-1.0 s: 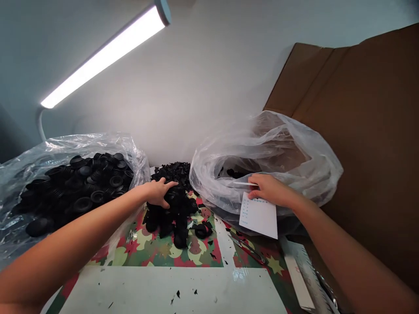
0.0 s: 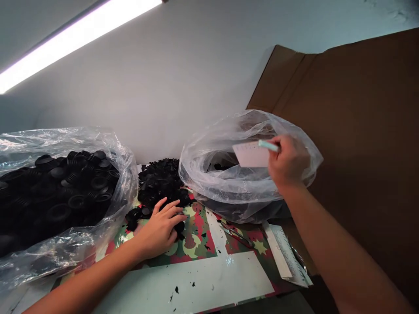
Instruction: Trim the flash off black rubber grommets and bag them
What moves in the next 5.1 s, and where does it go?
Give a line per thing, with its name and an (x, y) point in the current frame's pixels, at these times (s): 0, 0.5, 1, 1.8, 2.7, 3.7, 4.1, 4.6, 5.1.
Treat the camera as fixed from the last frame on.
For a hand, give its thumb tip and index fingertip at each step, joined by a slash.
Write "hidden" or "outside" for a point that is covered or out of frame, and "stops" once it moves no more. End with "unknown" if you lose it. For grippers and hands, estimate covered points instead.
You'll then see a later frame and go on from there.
bunch of untrimmed black rubber grommets: (157, 209) (161, 196) stops
white paper label card: (251, 154) (221, 169) stops
long white trimming tool: (270, 147) (210, 199) (188, 238) (185, 244) (185, 226) (173, 251) (163, 270) (175, 228) (189, 209)
black ribbed rubber grommet: hidden (156, 211) (155, 216) (157, 218) (164, 214) (161, 228) (157, 225) (157, 214) (162, 217)
left hand: (169, 231)/(187, 221) (160, 215)/(158, 208) (162, 220)/(152, 213) (163, 221)/(159, 207) (161, 214)/(160, 209) (164, 233)/(167, 230) (161, 213)/(157, 219) (160, 217)/(159, 209) (164, 219)/(161, 212)
right hand: (264, 144)/(258, 149) (199, 185)/(182, 199) (167, 221)/(164, 223) (168, 223)/(162, 226) (175, 211)/(169, 211) (170, 231)/(176, 240) (165, 235)/(169, 250) (167, 216)/(170, 230) (168, 212)/(175, 228)

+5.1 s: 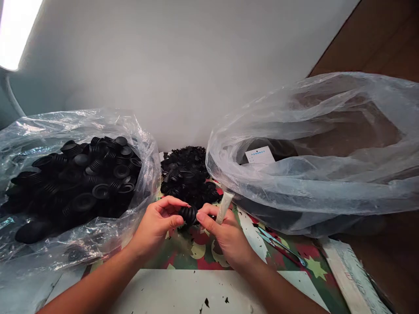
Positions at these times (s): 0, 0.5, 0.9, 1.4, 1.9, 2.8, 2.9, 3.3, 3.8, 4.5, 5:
long white trimming tool: (223, 208) (212, 243) (191, 254) (226, 197) (205, 215) (193, 244) (186, 264) (171, 291) (208, 238) (192, 239) (253, 223)
black ribbed rubber grommet: (188, 215) (186, 224) (181, 224) (187, 217) (184, 216) (182, 220) (181, 221) (158, 202) (180, 221) (183, 224) (177, 216)
left hand: (190, 219)/(186, 208) (190, 220)/(188, 222) (189, 220)/(189, 226) (188, 221)/(192, 215) (192, 224)/(194, 206) (188, 225)/(188, 225) (190, 223)/(188, 225) (172, 195)/(169, 205) (183, 218)/(183, 218) (187, 225)/(189, 231) (179, 210)/(181, 215)
right hand: (196, 211)/(204, 230) (200, 216)/(192, 216) (198, 220)/(191, 229) (208, 199)/(205, 211) (189, 221)/(194, 217) (191, 222)/(200, 241) (189, 224)/(197, 243) (183, 236)/(188, 253) (197, 214)/(189, 214) (202, 213)/(197, 221) (228, 202)/(204, 216)

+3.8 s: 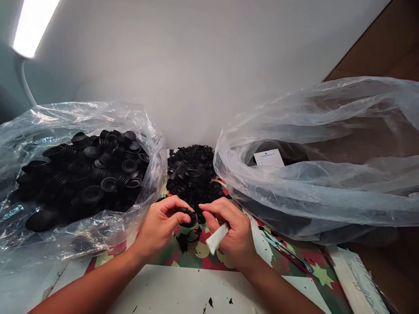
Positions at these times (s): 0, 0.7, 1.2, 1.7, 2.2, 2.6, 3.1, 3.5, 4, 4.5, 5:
long white trimming tool: (217, 237) (200, 237) (267, 226) (245, 247) (243, 251) (249, 222) (235, 209) (240, 203) (266, 212) (250, 254) (247, 252)
black ribbed rubber grommet: (189, 218) (191, 221) (186, 213) (186, 212) (186, 213) (194, 208) (198, 215) (199, 215) (193, 217) stops
left hand: (191, 215)/(192, 216) (195, 222)/(197, 229) (188, 207)/(189, 212) (187, 206)/(187, 217) (188, 207)/(188, 216) (193, 208)/(195, 205) (203, 224)/(200, 208) (201, 221)/(199, 209) (196, 216)/(194, 215) (196, 217)/(193, 219) (196, 218)/(192, 222)
right hand: (206, 212)/(198, 211) (211, 211)/(205, 220) (240, 202)/(214, 215) (203, 224)/(206, 230) (203, 222)/(203, 232) (212, 206)/(209, 211) (205, 209)/(204, 221) (208, 210)/(210, 225) (246, 199)/(215, 211) (207, 225)/(206, 231) (206, 221)/(206, 233)

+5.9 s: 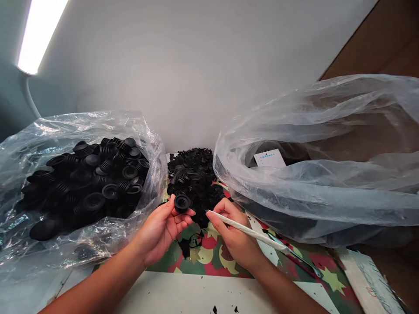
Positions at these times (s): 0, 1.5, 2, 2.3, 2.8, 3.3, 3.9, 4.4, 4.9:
long white trimming tool: (245, 229) (243, 226) (251, 218) (247, 222) (243, 230) (245, 212) (260, 238) (196, 247) (201, 280)
black ribbed rubber grommet: (183, 203) (109, 176) hidden hidden hidden hidden hidden hidden hidden
black ribbed rubber grommet: hidden hidden (200, 216) (196, 210) (197, 211) (187, 206) (195, 211) (193, 217) (187, 228)
left hand: (175, 197)/(184, 205) (111, 173)/(122, 169) (207, 229)/(202, 220) (205, 214)/(194, 211) (205, 221)/(197, 211) (197, 212)/(186, 193) (202, 221)/(204, 207) (192, 227)/(204, 216) (198, 235)/(195, 235)
right hand: (208, 211)/(218, 223) (208, 210)/(217, 223) (213, 205)/(219, 216) (212, 206)/(215, 215) (209, 212)/(211, 220) (219, 206)/(224, 215) (221, 210)/(213, 211) (200, 218)/(198, 223) (202, 234)/(204, 246)

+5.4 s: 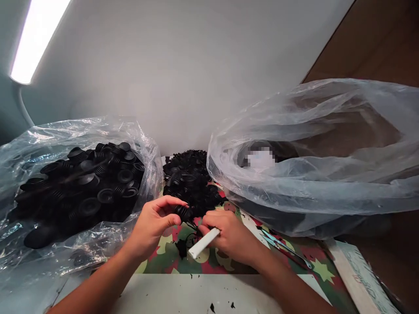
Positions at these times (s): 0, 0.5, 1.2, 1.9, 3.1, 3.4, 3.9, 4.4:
long white trimming tool: (204, 242) (225, 208) (202, 261) (190, 249) (229, 211) (209, 211) (213, 235) (210, 233)
black ribbed rubber grommet: (184, 213) (191, 217) (187, 217) (189, 230) (186, 223) (181, 218) (185, 228) (184, 237)
left hand: (186, 218)/(185, 207) (198, 228)/(193, 213) (191, 215)/(185, 197) (189, 231)/(199, 202) (190, 224)/(189, 219) (188, 223)/(188, 217) (195, 233)/(194, 230) (199, 245)/(194, 245)
right hand: (202, 225)/(208, 238) (196, 216)/(201, 229) (196, 224)/(191, 229) (194, 231)/(195, 233) (220, 202)/(225, 221) (207, 210)/(210, 220) (198, 224)/(190, 225) (210, 216)/(205, 225)

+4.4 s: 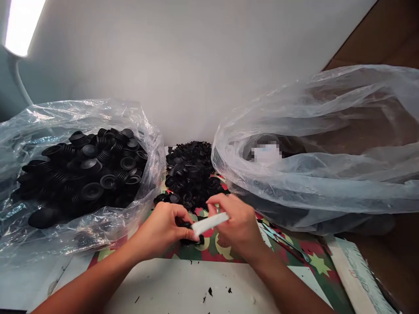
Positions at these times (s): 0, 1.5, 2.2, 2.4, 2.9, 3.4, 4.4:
long white trimming tool: (210, 222) (226, 206) (204, 249) (224, 241) (233, 236) (226, 228) (198, 224)
black ribbed rubber grommet: (185, 225) (188, 208) (193, 202) (191, 203) (192, 209) (59, 150) hidden
black rubber flash scraps: (190, 241) (190, 241) (190, 241) (190, 241) (190, 241) (190, 241) (197, 218)
left hand: (199, 233)/(194, 233) (197, 220)/(194, 204) (195, 206)/(198, 190) (195, 208)/(196, 193) (196, 214)/(196, 202) (67, 158)/(69, 142) (152, 207)/(163, 204)
right hand: (211, 206)/(206, 214) (199, 207)/(199, 220) (206, 208)/(199, 209) (207, 206)/(203, 206) (217, 203)/(206, 204) (214, 209)/(206, 219) (206, 223)/(196, 223)

